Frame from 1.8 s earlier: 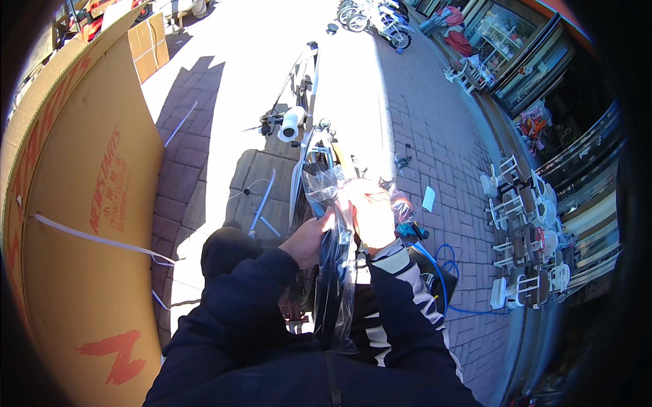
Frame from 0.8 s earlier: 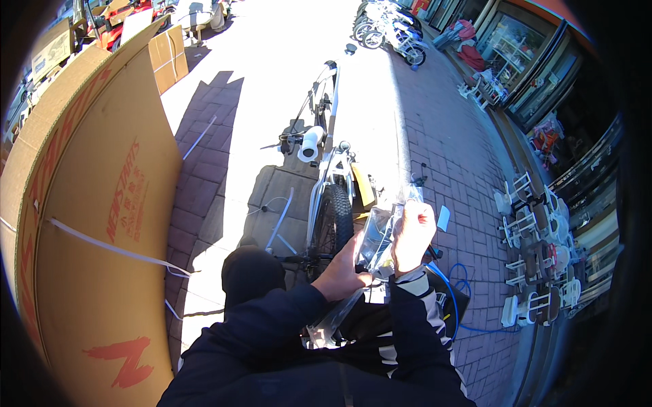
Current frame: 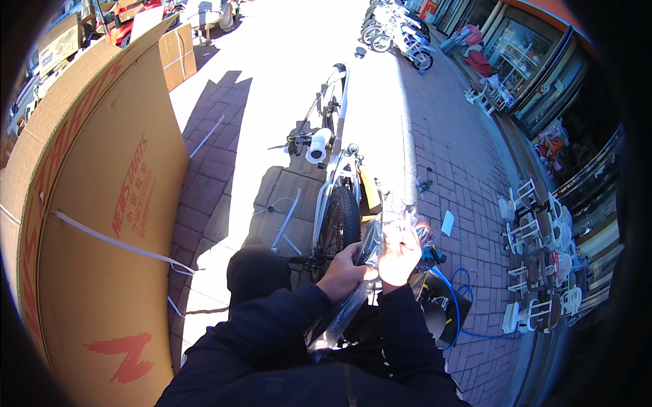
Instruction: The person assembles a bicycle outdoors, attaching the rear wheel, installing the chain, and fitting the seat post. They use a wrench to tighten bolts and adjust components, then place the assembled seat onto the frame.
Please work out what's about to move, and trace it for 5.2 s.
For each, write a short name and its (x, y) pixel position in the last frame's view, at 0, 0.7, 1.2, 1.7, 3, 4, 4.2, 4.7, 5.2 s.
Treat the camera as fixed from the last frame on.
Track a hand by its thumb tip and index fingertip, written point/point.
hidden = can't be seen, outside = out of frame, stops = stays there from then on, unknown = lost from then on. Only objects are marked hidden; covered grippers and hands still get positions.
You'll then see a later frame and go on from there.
clear plastic bag: (359, 280) (346, 268) (333, 245) (372, 273) (371, 284) (373, 313) (374, 268) stops
black plastic mudguard with metal bracket: (351, 290) (339, 281) (321, 264) (340, 288) (342, 297) (436, 257) (419, 275) (363, 285) (318, 253)
black plastic mudguard: hidden hidden hidden hidden hidden hidden hidden (416, 279) (364, 304)
left hand: (374, 269)/(373, 245) (349, 247)/(352, 233) (326, 230)/(358, 235) (362, 294)/(378, 284) (369, 281)/(377, 291) (391, 301)/(385, 285) (402, 310)/(398, 280) (387, 277)/(370, 229) (339, 203)/(331, 194)
right hand: (389, 228)/(387, 225) (358, 265)/(370, 280) (373, 272)/(391, 243) (414, 229)/(405, 224) (424, 235)/(412, 242) (517, 261)/(506, 261) (483, 256)/(476, 258) (442, 246)/(424, 251) (384, 260)/(377, 273)

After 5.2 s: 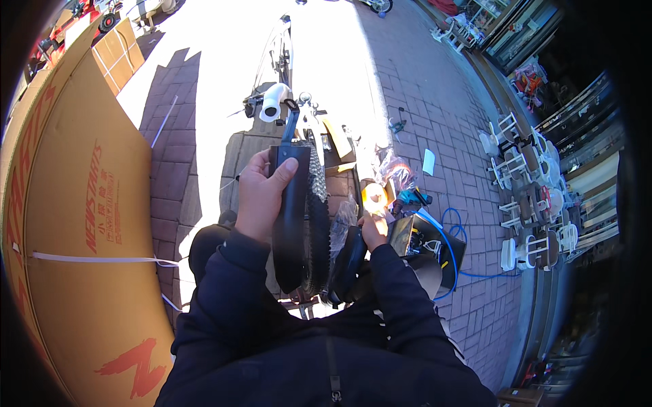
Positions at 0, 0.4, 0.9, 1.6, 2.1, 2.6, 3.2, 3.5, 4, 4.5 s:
clear plastic bag: (344, 224) (344, 224) (344, 224) (342, 232) (349, 218) (253, 136) hidden hidden hidden hidden
black plastic mudguard with metal bracket: (290, 216) (277, 218) (266, 220) (256, 247) (252, 166) stops
white and silver bicycle: (304, 127) (304, 127) (304, 127) (304, 127) (304, 127) (304, 127) (304, 127) (302, 129) (300, 122) (291, 137)
left hand: (292, 160)/(285, 151) (262, 156)/(266, 156) (255, 154)/(259, 157) (263, 170)/(264, 170) (286, 173)/(286, 170) (244, 126)/(238, 121) unknown
right hand: (365, 211)/(360, 224) (361, 212)/(354, 223) (373, 215)/(369, 212) (334, 242)/(334, 238) (370, 204)/(368, 204) (371, 193)/(364, 184) (333, 213)/(335, 206) (296, 244)/(327, 214) (304, 256)/(330, 236) (330, 287)/(348, 265)

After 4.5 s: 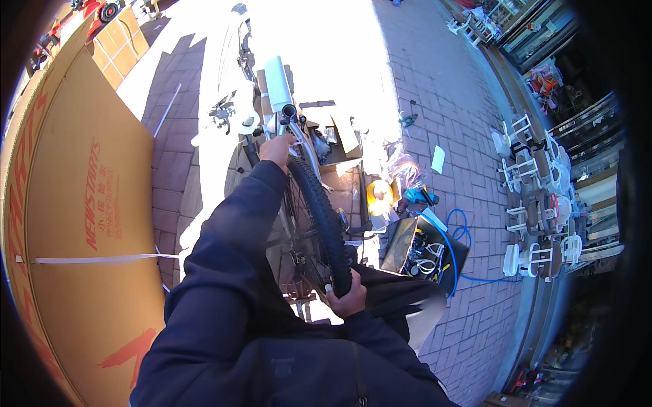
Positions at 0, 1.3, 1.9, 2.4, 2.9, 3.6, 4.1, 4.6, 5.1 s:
white and silver bicycle: (289, 137) (257, 161) (261, 164) (251, 150) (250, 155) (247, 152) (249, 153) (255, 158) (243, 152)
left hand: (292, 136)/(289, 141) (300, 179)/(284, 159) (312, 176)/(303, 177) (272, 157)/(274, 166) (286, 168)/(288, 173) (274, 163)/(279, 169) (280, 168)/(283, 173) (291, 173)/(291, 176) (280, 171)/(283, 174)
right hand: (327, 288)/(346, 267) outside (448, 280)/(443, 279) (350, 318)/(350, 319) (375, 294)/(376, 294) (363, 313)/(366, 310) (359, 304)/(361, 308) (363, 307)/(366, 306) (350, 298)/(355, 299)

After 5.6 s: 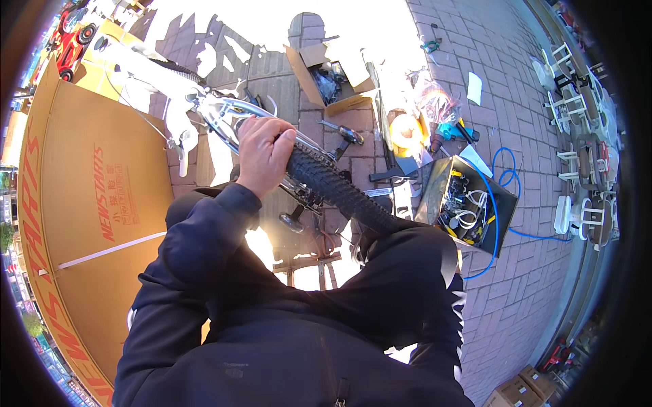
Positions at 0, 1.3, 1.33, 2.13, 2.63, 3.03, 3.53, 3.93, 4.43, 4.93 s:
white and silver bicycle: (224, 117) (252, 125) (253, 125) (237, 124) (231, 125) (235, 121) (234, 120) (232, 117) (231, 122) (226, 123)
thin metal hand tool: hidden hidden hidden (364, 234) (349, 241) (333, 248) (419, 193) (395, 166) (469, 164) hidden
left hand: (291, 131)/(290, 131) (242, 97)/(248, 100) (241, 96)/(247, 100) (223, 104)/(230, 107) (216, 109)/(221, 113) (224, 105)/(225, 112) (232, 103)/(233, 110) (229, 104)/(231, 111) (221, 105)/(223, 112) (209, 108)/(212, 109)
right hand: (434, 247)/(441, 243) (322, 233)/(328, 228) (325, 235)/(331, 229) (362, 239)/(367, 233) (357, 243)/(361, 240) (331, 276)/(334, 268) (412, 158)/(412, 158) (413, 167)/(413, 158) (477, 172)/(474, 174) (429, 166)/(432, 162)

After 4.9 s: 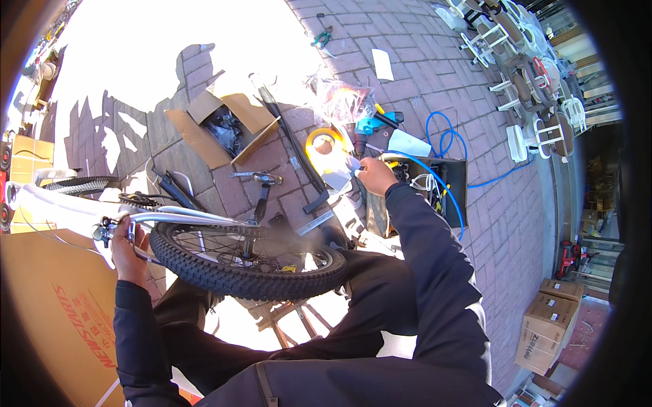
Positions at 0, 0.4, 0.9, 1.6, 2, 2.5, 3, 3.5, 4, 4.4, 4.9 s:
white and silver bicycle: (145, 226) (140, 235) (138, 233) (140, 247) (141, 243) (152, 229) (161, 227) (166, 224) (162, 227) stops
red card: hidden (326, 136) (316, 170) (313, 173) (313, 173) (313, 173) (313, 173) hidden hidden hidden hidden
small silver wrench: hidden hidden hidden hidden hidden (262, 154) (170, 204) (169, 201) (166, 203) (164, 206) (122, 159)
left hand: (123, 219)/(127, 217) (118, 229)/(122, 229) (118, 228)/(122, 226) (113, 243)/(118, 239) (120, 242)/(126, 238) (143, 210)/(150, 218) (150, 206)/(157, 206) (153, 204)/(161, 205) (150, 206)/(158, 211) (151, 205)/(159, 209) (154, 211)/(160, 211)
right hand: (360, 172)/(361, 166) (329, 165)/(329, 150) (325, 204)/(321, 192) (366, 149)/(369, 151) (365, 147)/(367, 149) (270, 154)/(277, 154) (175, 202)/(181, 200) (173, 197)/(180, 199) (166, 196)/(177, 189) (164, 204)/(174, 185) (121, 165)/(142, 144)

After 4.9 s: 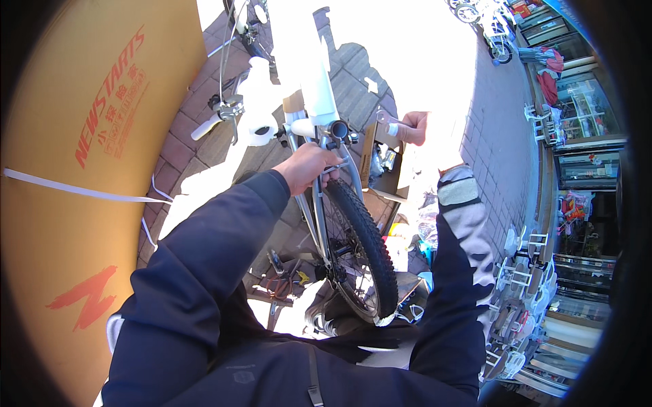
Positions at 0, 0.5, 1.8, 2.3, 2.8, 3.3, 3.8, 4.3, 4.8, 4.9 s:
small silver wrench: (386, 119) (377, 122) (291, 264) hidden hidden hidden hidden hidden hidden hidden
left hand: (338, 159)/(340, 165) (337, 154)/(341, 157) (344, 153)/(346, 155) (340, 149)/(343, 151) (338, 145)/(344, 150) (344, 136)/(350, 151) (350, 142)/(353, 157) (329, 137)/(342, 158) (310, 158)/(324, 164) (305, 162)/(319, 167)
right hand: (387, 125)/(405, 138) (367, 136)/(373, 155) (311, 264)/(315, 266) (332, 207)/(333, 198) (347, 176)/(341, 153) (353, 174)/(346, 152) (358, 173)/(359, 152) (332, 191)/(334, 183) (335, 194)/(338, 187) (334, 219)/(338, 213)

